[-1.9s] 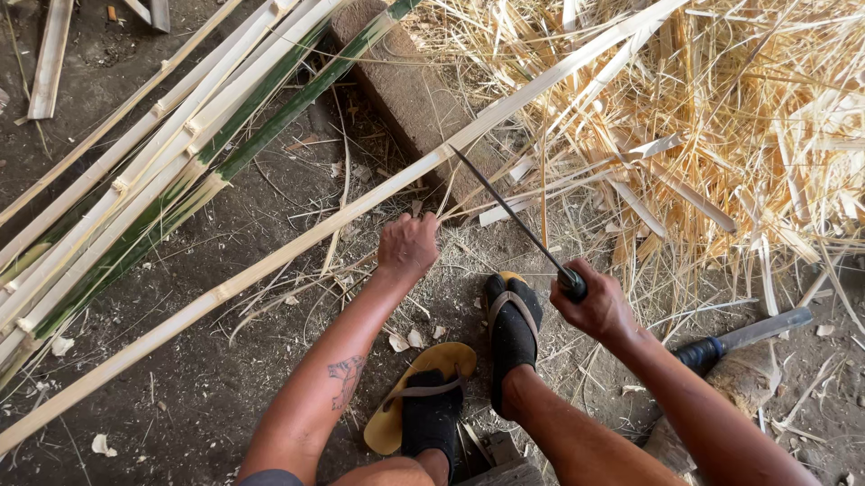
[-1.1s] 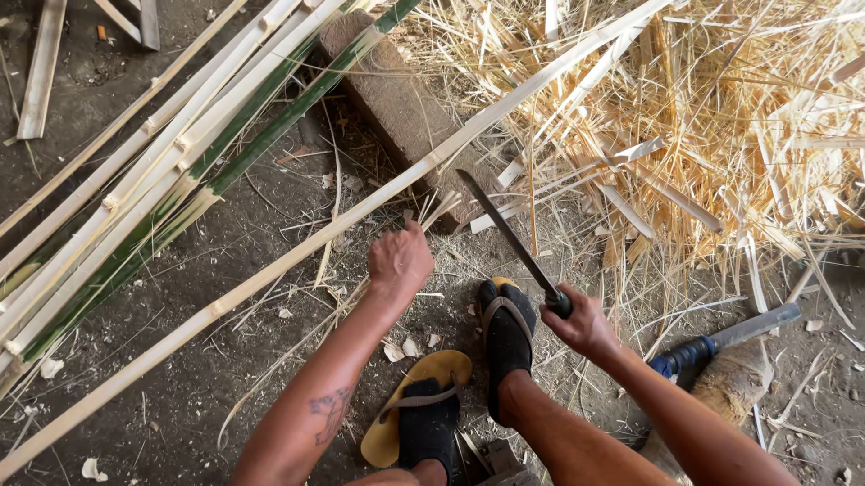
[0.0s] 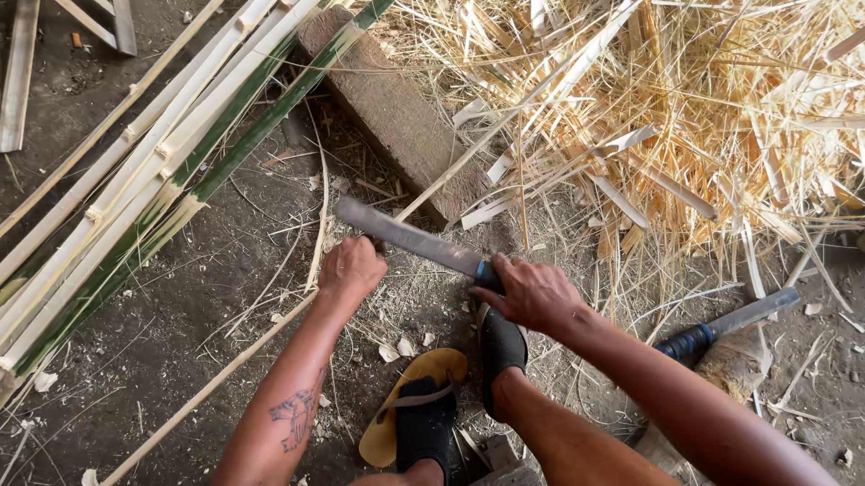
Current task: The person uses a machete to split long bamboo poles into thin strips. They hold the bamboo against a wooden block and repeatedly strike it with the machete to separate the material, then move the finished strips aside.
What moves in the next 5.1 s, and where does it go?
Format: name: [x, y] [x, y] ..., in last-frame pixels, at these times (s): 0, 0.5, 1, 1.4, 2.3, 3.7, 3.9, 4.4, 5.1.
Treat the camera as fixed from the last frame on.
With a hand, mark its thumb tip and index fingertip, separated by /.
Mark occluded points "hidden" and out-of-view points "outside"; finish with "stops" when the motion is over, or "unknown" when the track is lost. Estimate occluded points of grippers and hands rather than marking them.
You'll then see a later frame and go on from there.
machete with dark handle: [426, 247] [444, 209] [436, 234] [423, 208] [529, 139] [418, 206] [430, 181] [436, 208] [441, 189]
long pale bamboo strip: [351, 258] [345, 257] [341, 252] [341, 245] [365, 228] [340, 240] [331, 236] [331, 248] [348, 235]
left hand: [373, 251]/[368, 268] [371, 241]/[363, 256] [327, 269]/[320, 275] [348, 257]/[335, 274] [395, 223]/[384, 230] [361, 228]/[354, 214] [352, 217]/[343, 216] [317, 260]/[309, 264] [361, 246]/[357, 255]
right hand: [475, 291]/[499, 273] [485, 261]/[506, 257] [501, 268]/[520, 248] [480, 265]/[500, 255] [544, 201]/[566, 194] [457, 255]/[481, 241] [456, 254]/[483, 248] [483, 258]/[504, 247] [468, 258]/[493, 249]

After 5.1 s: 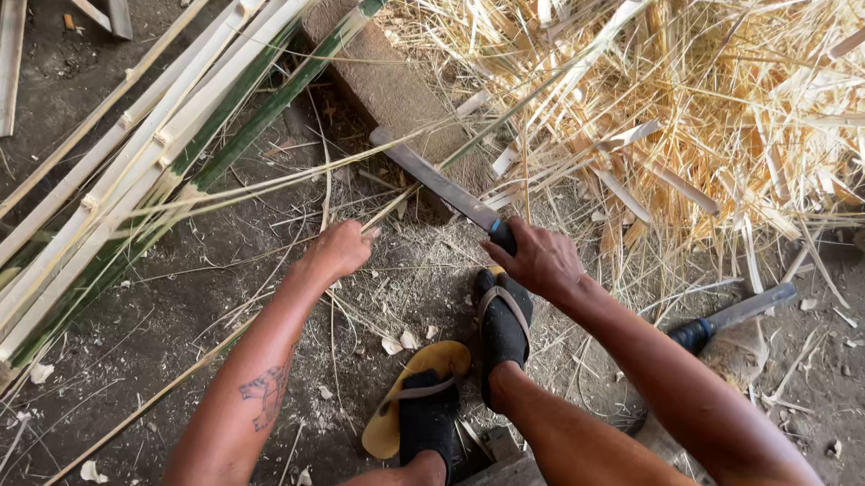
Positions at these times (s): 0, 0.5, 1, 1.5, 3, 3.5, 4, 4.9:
machete with dark handle: [447, 190] [448, 187] [520, 165] [441, 225] [552, 128] [415, 238] [485, 169] [453, 170]
long pale bamboo strip: [351, 236] [340, 245] [349, 244] [360, 257] [350, 249] [343, 256] [342, 263] [331, 240]
left hand: [364, 247]/[359, 256] [328, 267]/[316, 282] [332, 260]/[324, 261] [374, 259]/[365, 274] [330, 265]/[320, 285] [354, 244]/[344, 256] [329, 265]/[315, 279] [264, 291]/[250, 317]
right hand: [475, 260]/[498, 251] [500, 239]/[518, 230] [547, 229]/[569, 214] [490, 284]/[515, 279] [561, 196]/[583, 206] [473, 278]/[499, 266] [502, 229]/[528, 228] [497, 232]/[521, 225]

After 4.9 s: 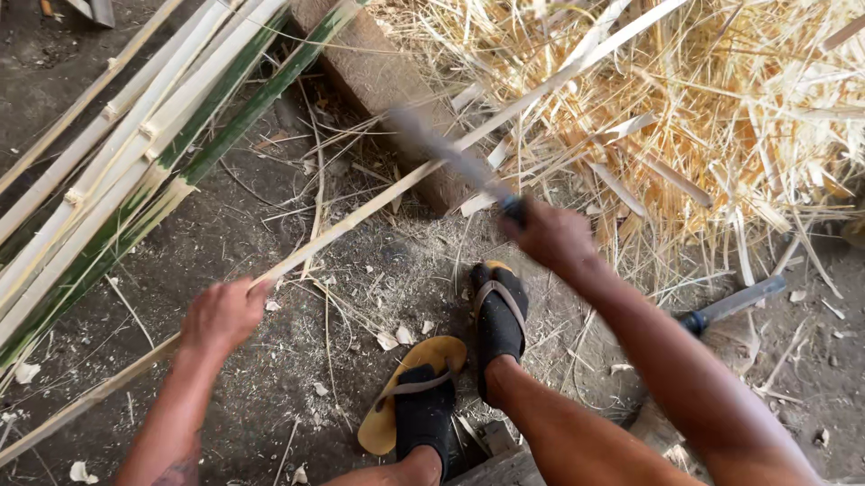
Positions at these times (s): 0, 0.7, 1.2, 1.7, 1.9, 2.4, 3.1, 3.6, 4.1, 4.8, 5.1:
machete with dark handle: [461, 163] [437, 220] [460, 179] [437, 195] [548, 113] [565, 118] [436, 244] [434, 234] [417, 247] [405, 242] [422, 220]
long pale bamboo strip: [335, 232] [356, 240] [339, 238] [342, 235] [344, 235] [348, 240] [347, 249] [347, 247] [331, 253] [329, 262] [330, 261]
left hand: [267, 282]/[253, 308] [387, 222]/[387, 229] [323, 256]/[319, 268] [338, 244]/[328, 263] [337, 251]/[326, 265] [342, 246]/[331, 241] [337, 256]/[330, 259] [360, 247]/[351, 259] [328, 267]/[314, 285] [366, 243]/[356, 262] [366, 242]/[359, 248]
right hand: [504, 226]/[528, 220] [493, 257]/[511, 237] [516, 238]/[534, 225] [496, 255]/[522, 247] [565, 183]/[594, 186] [578, 185]/[606, 184] [500, 278]/[518, 258] [485, 287]/[508, 266] [480, 278]/[501, 260] [460, 296]/[480, 275] [460, 284]/[487, 275]

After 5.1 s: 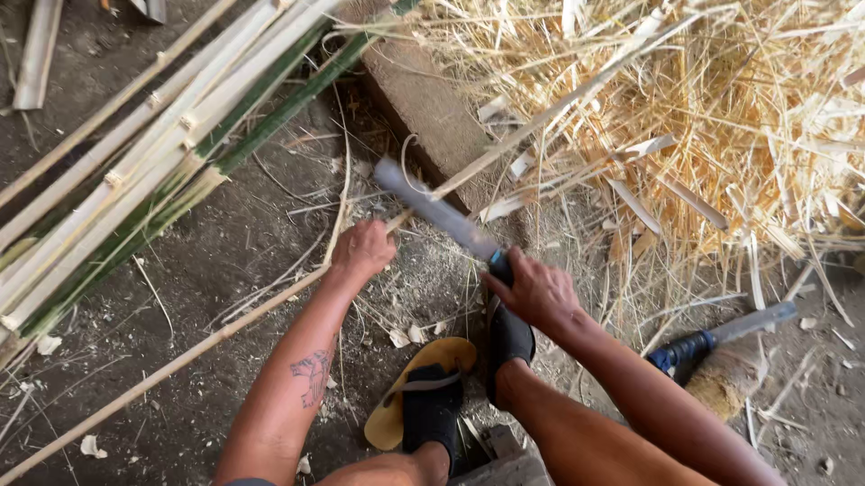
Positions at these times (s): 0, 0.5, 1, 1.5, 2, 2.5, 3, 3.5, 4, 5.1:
machete with dark handle: [446, 219] [491, 207] [452, 235] [541, 160] [432, 224] [508, 157] [566, 133] [575, 122] [667, 114] [422, 243]
long pale bamboo strip: [351, 252] [344, 265] [314, 265] [309, 257] [316, 274] [303, 282] [307, 265] [306, 270] [305, 269] [339, 256]
left hand: [387, 236]/[380, 243] [355, 268]/[346, 283] [299, 278]/[290, 286] [280, 284]/[274, 290] [368, 238]/[359, 253] [354, 246]/[347, 255] [301, 281]/[284, 296] [288, 289]/[273, 300] [298, 280]/[285, 283] [368, 239]/[359, 253]
right hand: [479, 284]/[505, 277] [514, 265]/[537, 260] [520, 273]/[539, 253] [585, 221]/[602, 203] [479, 279]/[503, 271] [515, 229]/[537, 231] [576, 203]/[591, 212] [596, 196]/[620, 197] [650, 181]/[661, 195] [480, 277]/[501, 269]

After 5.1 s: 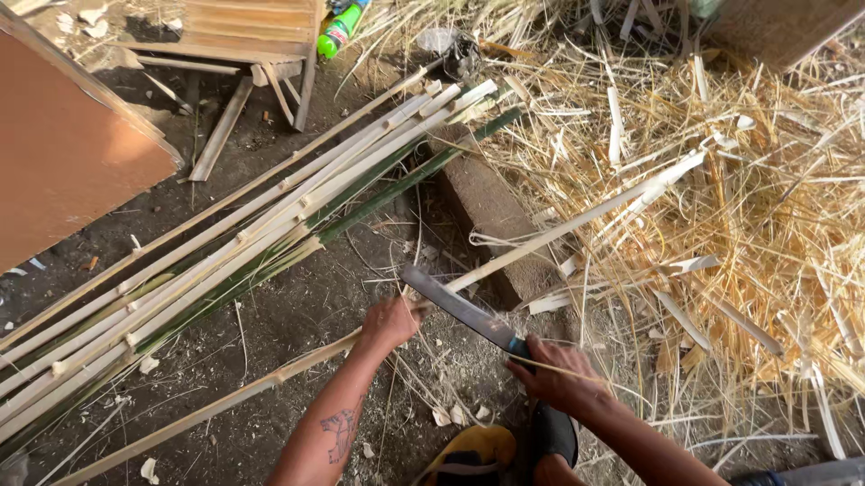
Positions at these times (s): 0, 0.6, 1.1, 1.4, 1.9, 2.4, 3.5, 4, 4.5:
machete with dark handle: [468, 315] [626, 252] [689, 229] [548, 263] [503, 290] [591, 237] [572, 263] [596, 253] [677, 242]
long pale bamboo strip: [392, 319] [385, 333] [371, 327] [377, 320] [366, 322] [347, 327] [381, 314] [376, 317] [365, 324]
left hand: [420, 307]/[409, 319] [353, 351]/[343, 360] [317, 364]/[303, 369] [403, 310]/[402, 313] [401, 307]/[397, 316] [355, 327]/[342, 340] [423, 308]/[403, 328] [407, 318]/[394, 325] [382, 326]/[370, 327]
right hand: [517, 352]/[538, 348] [613, 298]/[623, 288] [673, 279]/[695, 297] [556, 331]/[574, 334] [536, 345]/[554, 340] [588, 305]/[600, 294] [569, 327]/[580, 317] [587, 313]/[599, 307] [644, 288]/[652, 306]

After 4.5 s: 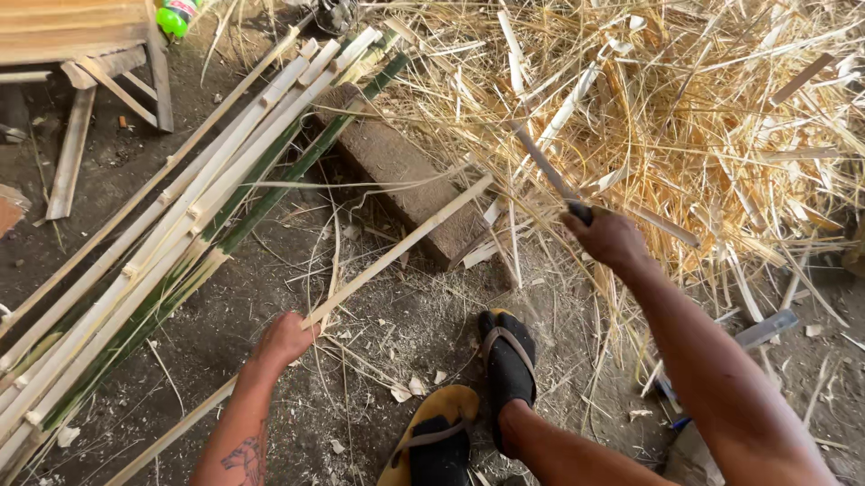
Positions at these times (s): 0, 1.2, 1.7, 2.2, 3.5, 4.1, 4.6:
machete with dark handle: [551, 174] [646, 216] [563, 233] [517, 406] stops
long pale bamboo strip: [297, 331] [315, 268] outside stops
pile of bamboo shavings: [658, 146] [784, 133] [763, 129] stops
left hand: [320, 327]/[310, 331] [344, 256]/[341, 237] [521, 227]/[486, 203] [407, 249]/[403, 235] [226, 265]/[231, 256] [207, 247]/[218, 236] [229, 264]/[236, 258]
right hand: [564, 222]/[577, 237] [608, 264]/[606, 265] [506, 276]/[508, 261] [433, 247]/[429, 245] [244, 268]/[262, 268] [203, 255]/[214, 238] [218, 261]/[221, 245]

